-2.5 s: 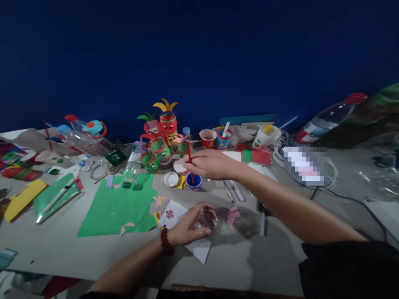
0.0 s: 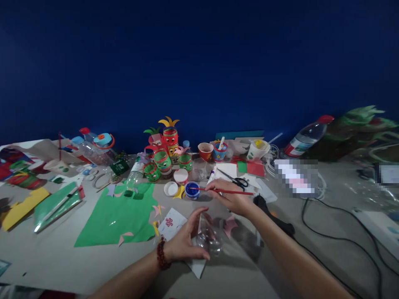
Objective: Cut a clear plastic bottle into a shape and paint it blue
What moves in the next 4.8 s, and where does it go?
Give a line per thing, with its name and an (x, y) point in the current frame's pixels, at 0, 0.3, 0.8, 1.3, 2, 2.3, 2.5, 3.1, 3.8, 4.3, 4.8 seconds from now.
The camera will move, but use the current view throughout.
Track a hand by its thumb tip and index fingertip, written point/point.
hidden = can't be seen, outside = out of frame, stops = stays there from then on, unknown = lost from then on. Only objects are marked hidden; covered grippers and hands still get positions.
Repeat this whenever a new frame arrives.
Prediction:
long red paintbrush: (224, 191) (223, 189) (223, 187) (220, 183) (226, 181) (224, 184) (224, 188) (238, 192) (279, 215) (276, 221) (267, 234)
cut clear plastic bottle bottom: (209, 235) (204, 226) (205, 227) (206, 232) (208, 230) (206, 231) (204, 229) (203, 225) stops
left hand: (209, 263)/(207, 209) (199, 252)/(202, 205) (202, 255)/(200, 206) (210, 258)/(204, 209) (210, 259)/(204, 209) (210, 258)/(204, 209) (211, 255)/(203, 209) (208, 252)/(196, 208) (208, 242)/(196, 203) (208, 241)/(197, 203) (209, 245)/(199, 205)
right hand: (212, 192)/(209, 193) (211, 190)/(209, 193) (209, 188)/(208, 192) (209, 185)/(208, 192) (212, 181)/(210, 187) (209, 186)/(208, 190) (206, 189)/(206, 192) (215, 191)/(213, 191) (261, 210)/(256, 211) (260, 216)/(255, 218) (253, 229)/(247, 229)

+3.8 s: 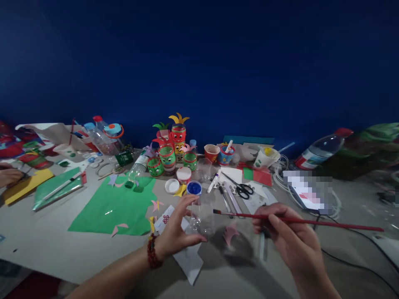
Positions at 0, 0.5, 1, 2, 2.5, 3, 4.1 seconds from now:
long red paintbrush: (290, 220) (286, 226) (276, 239) (244, 238) (240, 232) (239, 231) (267, 235)
cut clear plastic bottle bottom: (201, 218) (201, 219) (201, 222) (206, 231) (207, 224) (205, 224) (204, 218)
left hand: (206, 243)/(198, 200) (206, 241)/(199, 200) (207, 246)/(200, 202) (197, 235)/(206, 207) (191, 220)/(209, 210) (185, 215)/(207, 206) (194, 221)/(200, 203)
right hand: (269, 213)/(263, 214) (267, 219)/(262, 221) (259, 233)/(252, 231) (227, 231)/(225, 217) (223, 232)/(224, 219) (222, 231)/(224, 216) (260, 231)/(249, 222)

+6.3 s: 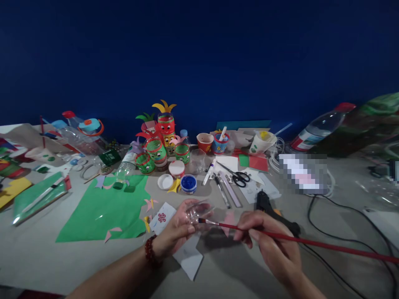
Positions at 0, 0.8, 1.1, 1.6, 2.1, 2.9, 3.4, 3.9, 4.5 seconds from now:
long red paintbrush: hidden (289, 232) (289, 234) (293, 231) (299, 234) (301, 235) (292, 251) stops

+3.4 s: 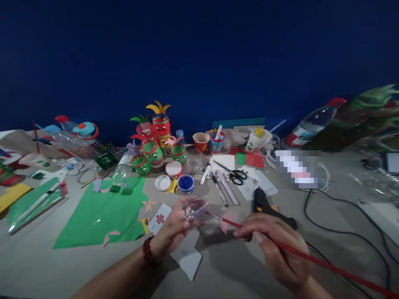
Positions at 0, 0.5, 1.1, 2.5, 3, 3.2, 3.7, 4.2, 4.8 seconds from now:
right hand: (255, 229)/(241, 233) (254, 230)/(241, 233) (254, 229)/(241, 233) (255, 232)/(240, 234) (256, 232)/(242, 237) (257, 232)/(243, 238) (258, 232)/(243, 237) (260, 235)/(246, 242) (259, 236)/(244, 240)

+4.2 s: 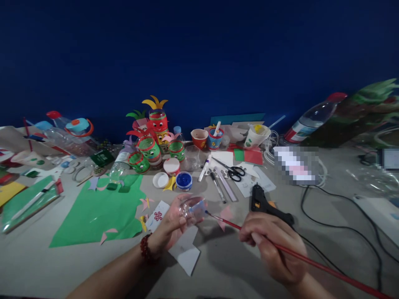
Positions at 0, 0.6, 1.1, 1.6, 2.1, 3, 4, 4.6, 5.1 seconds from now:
long red paintbrush: (284, 249) (281, 249) (278, 254) (272, 250) (274, 254) (270, 254) (273, 245) (280, 249) (282, 253)
cut clear plastic bottle bottom: (193, 210) (192, 211) (192, 211) (191, 209) (191, 209) (191, 207) (193, 212) (198, 222) (198, 222)
left hand: (185, 218)/(191, 196) (184, 216)/(191, 193) (181, 211)/(192, 195) (179, 208)/(192, 196) (177, 206)/(193, 198) (176, 205)/(193, 198) (182, 216)/(191, 197) (195, 246)/(195, 204) (195, 245)/(196, 204)
right hand: (258, 232)/(244, 239) (257, 233)/(241, 237) (257, 235)/(241, 239) (260, 238)/(241, 238) (259, 238)/(241, 240) (257, 240)/(239, 239) (265, 240)/(248, 236) (263, 237)/(245, 237) (268, 240)/(253, 244)

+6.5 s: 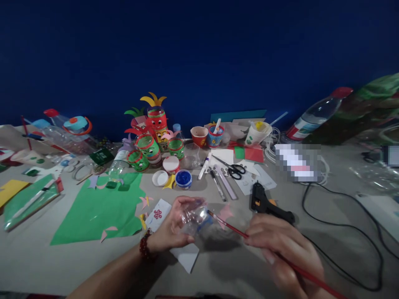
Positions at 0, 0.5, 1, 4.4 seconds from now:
cut clear plastic bottle bottom: (197, 221) (199, 223) (199, 225) (192, 211)
left hand: (192, 242)/(195, 203) (195, 250)/(197, 206) (196, 251)/(197, 206) (184, 223)/(193, 202)
right hand: (270, 247)/(253, 248) (266, 239)/(247, 241) (260, 235)/(245, 241) unknown

